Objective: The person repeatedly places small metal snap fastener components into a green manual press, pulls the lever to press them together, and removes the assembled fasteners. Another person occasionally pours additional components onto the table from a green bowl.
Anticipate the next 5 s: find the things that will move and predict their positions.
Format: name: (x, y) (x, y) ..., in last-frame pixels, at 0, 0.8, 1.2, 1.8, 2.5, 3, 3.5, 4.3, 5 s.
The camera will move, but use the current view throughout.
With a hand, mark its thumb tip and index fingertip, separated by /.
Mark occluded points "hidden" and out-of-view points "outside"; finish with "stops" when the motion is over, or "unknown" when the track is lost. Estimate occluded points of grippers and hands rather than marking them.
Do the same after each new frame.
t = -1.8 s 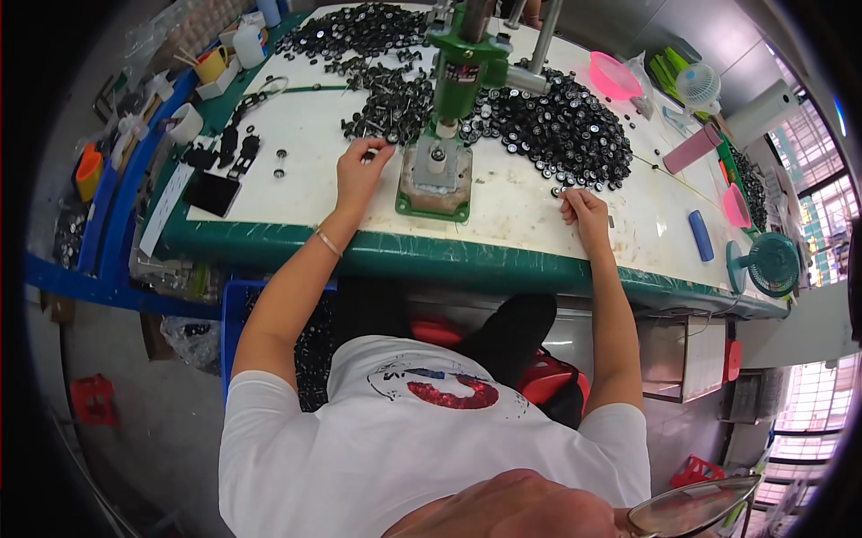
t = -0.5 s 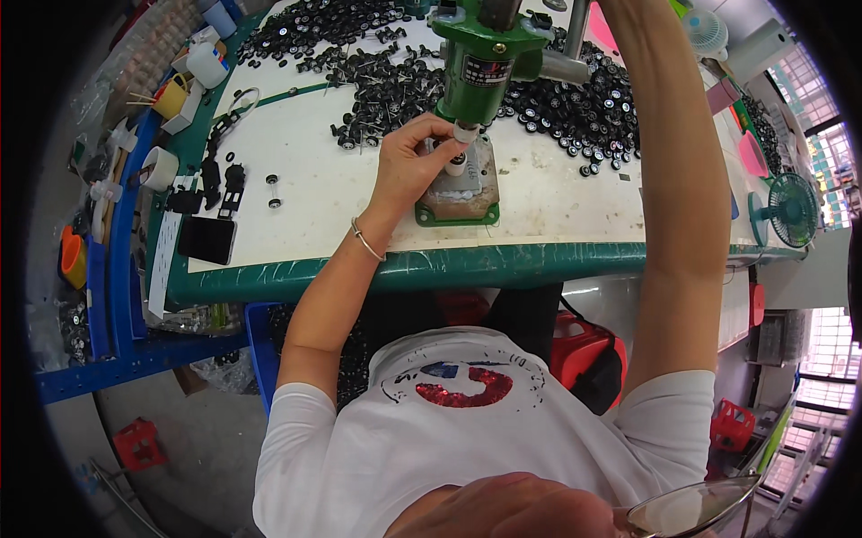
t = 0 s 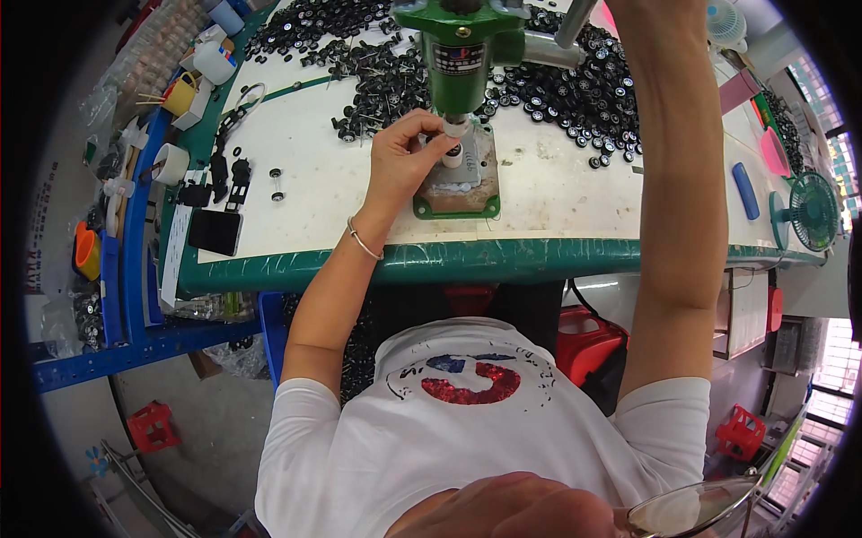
metal press lever with red knob: (580, 11) outside outside outside outside outside outside (656, 5) outside
first bunch of black wheel axles: (450, 140) (393, 153) (304, 186) (350, 129) (332, 138) (429, 138) (432, 136) (425, 142) (319, 170)
small black wheel: (453, 151) (390, 173) (307, 203) hidden hidden hidden hidden hidden hidden
small black wheel: hidden hidden hidden (533, 120) (450, 146) (450, 152) (450, 152) (375, 170) (331, 184)
left hand: (451, 141)/(448, 135) (390, 124)/(391, 119) (292, 162)/(300, 147) (362, 135)/(351, 129) (351, 131)/(350, 126) (453, 137)/(452, 131) (456, 137)/(457, 131) (452, 143)/(446, 121) (327, 164)/(326, 153)

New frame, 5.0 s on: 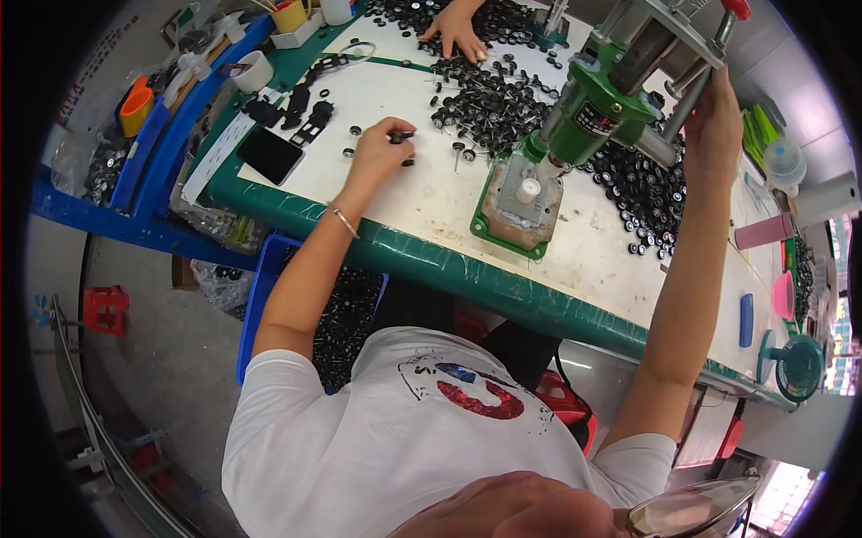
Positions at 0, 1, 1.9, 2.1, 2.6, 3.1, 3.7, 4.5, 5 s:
metal press lever with red knob: (702, 77) (702, 82) (702, 82) (702, 82) (703, 91) (719, 121) (756, 173) (700, 82) (703, 87)
first bunch of black wheel axles: (403, 145) (430, 153) (505, 163) (520, 165) (523, 163) (521, 167) (518, 170) (415, 148) (455, 152)
small black wheel: hidden (588, 173) (537, 186) (536, 190) (536, 190) (536, 190) (536, 190) (410, 168) hidden
left hand: (413, 143)/(416, 133) (447, 164)/(449, 154) (527, 179)/(528, 169) (543, 180)/(545, 172) (542, 181)/(546, 173) (543, 182)/(545, 172) (542, 185)/(545, 168) (440, 136)/(436, 138) (466, 164)/(470, 157)
right hand: (718, 71)/(694, 63) (582, 180)/(588, 172) (534, 196)/(542, 174) (571, 183)/(580, 158) (733, 19)/(722, 31) (789, 70)/(772, 88) (793, 147)/(762, 167) (722, 56)/(700, 55) (592, 166)/(590, 157)

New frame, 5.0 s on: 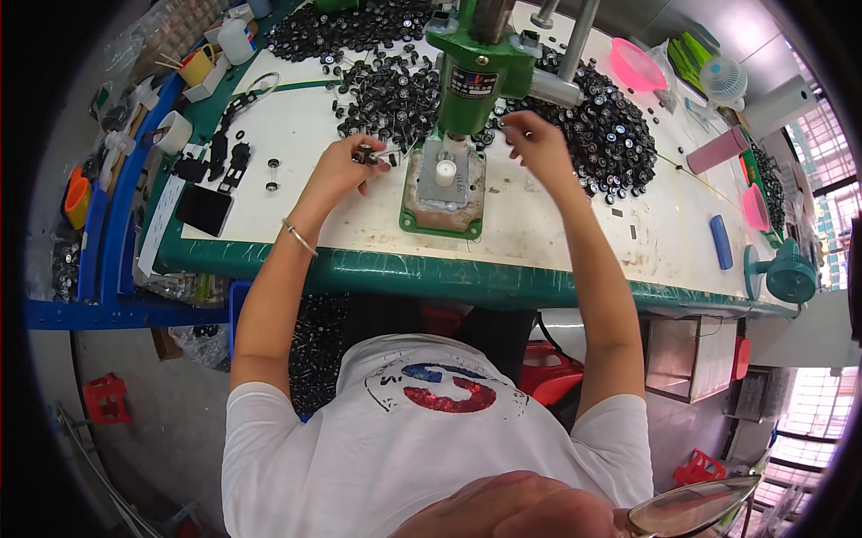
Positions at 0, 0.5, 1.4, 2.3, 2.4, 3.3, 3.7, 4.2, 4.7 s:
metal press lever with red knob: (586, 19) (586, 19) (586, 19) (597, 32) (602, 30) outside (596, 8) stops
first bunch of black wheel axles: (366, 159) (377, 156) (422, 153) (424, 150) (423, 151) (358, 144) (273, 172) hidden hidden
small black wheel: hidden (495, 136) (448, 172) (448, 172) (448, 172) hidden hidden hidden hidden
left hand: (379, 167)/(382, 159) (404, 152)/(404, 149) (458, 160)/(451, 152) (457, 161)/(451, 153) (457, 161)/(451, 153) (376, 121)/(375, 133) (281, 181)/(271, 181) (230, 313)/(216, 283) (360, 147)/(369, 138)
right hand: (506, 130)/(503, 121) (491, 148)/(491, 132) (523, 130)/(530, 98) outside outside outside (589, 50)/(570, 52) (523, 149)/(524, 137) (529, 165)/(531, 153)

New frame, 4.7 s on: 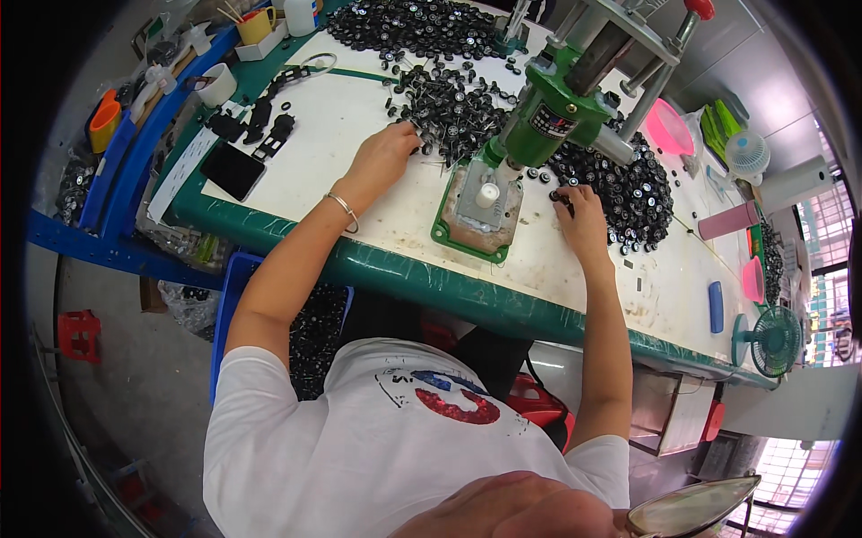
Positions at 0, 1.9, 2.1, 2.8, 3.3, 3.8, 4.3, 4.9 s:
metal press lever with red knob: (663, 75) (660, 101) (668, 107) (712, 150) (649, 86) (657, 86) stops
second bunch of black wheel axles: (414, 139) (493, 179) (491, 182) (488, 184) (407, 155) (403, 158) (447, 160) (465, 168)
small black wheel: (558, 196) (491, 194) (491, 194) (491, 194) hidden hidden hidden hidden
small black wheel: hidden hidden hidden hidden hidden (576, 208) (517, 180) (492, 190)
left hand: (407, 149)/(417, 142) (500, 188)/(504, 181) (499, 187)/(502, 182) (495, 191)/(500, 175) (417, 149)/(421, 140) (412, 163)/(415, 156) (467, 167)/(467, 159) (486, 177)/(489, 171)
right hand: (560, 204)/(563, 194) (704, 18)/(691, 34) (736, 30)/(723, 54) (756, 120)/(726, 166) (678, 33)/(657, 36) (568, 216)/(571, 205) (517, 179)/(513, 171) (502, 181)/(497, 188)

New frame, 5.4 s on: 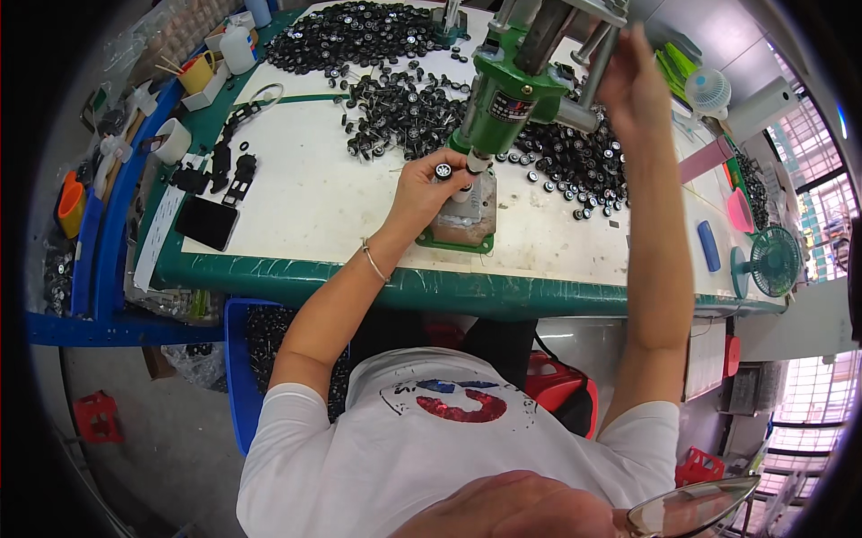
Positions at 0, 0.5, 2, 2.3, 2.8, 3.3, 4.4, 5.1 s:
metal press lever with red knob: (606, 47) (610, 62) (606, 54) (606, 54) (606, 54) (606, 54) (676, 90) (613, 47)
second bunch of black wheel axles: (444, 172) (444, 170) (392, 163) (389, 162) (417, 170) (437, 171) (437, 174) (407, 176)
small black wheel: hidden hidden hidden (537, 177) (469, 184) (466, 188) (466, 188) hidden
left hand: (474, 177)/(474, 170) (474, 177)/(474, 172) (407, 171)/(404, 163) (404, 171)/(399, 162) (447, 177)/(445, 172) (472, 179)/(470, 172) (470, 181)/(466, 175) (401, 139)/(411, 152)
right hand: (634, 25)/(610, 25) outside (552, 155)/(552, 149) (534, 183)/(538, 178) (472, 176)/(471, 172) (528, 144)/(514, 140) (716, 52)/(691, 80) outside

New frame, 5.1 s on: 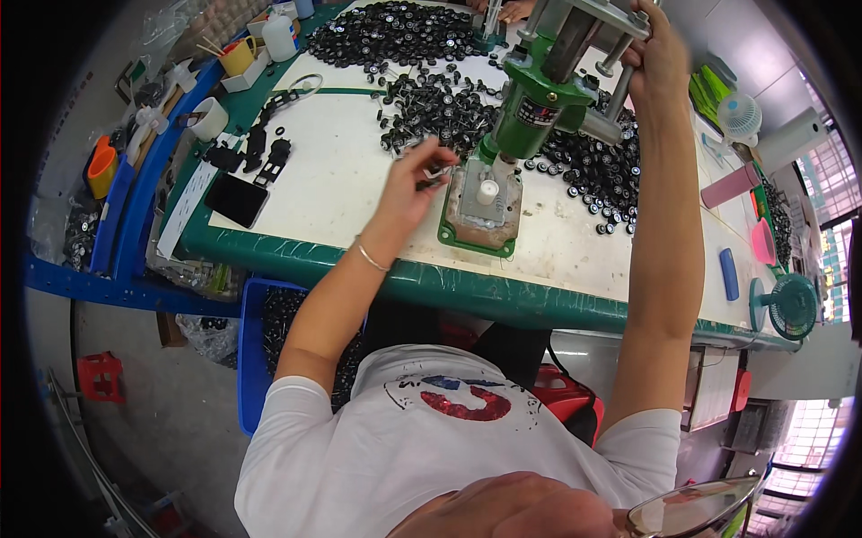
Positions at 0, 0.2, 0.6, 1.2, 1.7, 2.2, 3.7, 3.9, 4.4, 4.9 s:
metal press lever with red knob: (634, 61) (630, 57) (631, 62) (631, 62) (631, 62) (631, 62) (648, 82) (666, 95) (678, 80) (641, 55)
second bunch of black wheel axles: (432, 176) (396, 178) (422, 157) (396, 161) (429, 171) (467, 167) (466, 174) (461, 177) (471, 170) (412, 154)
small black wheel: hidden hidden (587, 200) (552, 183) (487, 189) (488, 191) (488, 191) (488, 191) hidden hidden
left hand: (430, 140)/(438, 153) (410, 146)/(414, 157) (438, 167)/(424, 163) (425, 160)/(423, 157) (462, 179)/(461, 174) (497, 181)/(495, 176) (495, 183)/(490, 174) (493, 187)/(487, 179) (500, 185)/(498, 169) (439, 157)/(433, 155)
right hand: outside/(639, 14) (654, 35)/(627, 37) (578, 202)/(584, 194) (550, 189)/(555, 181) (487, 199)/(485, 183) (574, 154)/(574, 135) (703, 12)/(694, 40) (728, 57)/(707, 85) (701, 28)/(691, 65) (668, 46)/(639, 52)

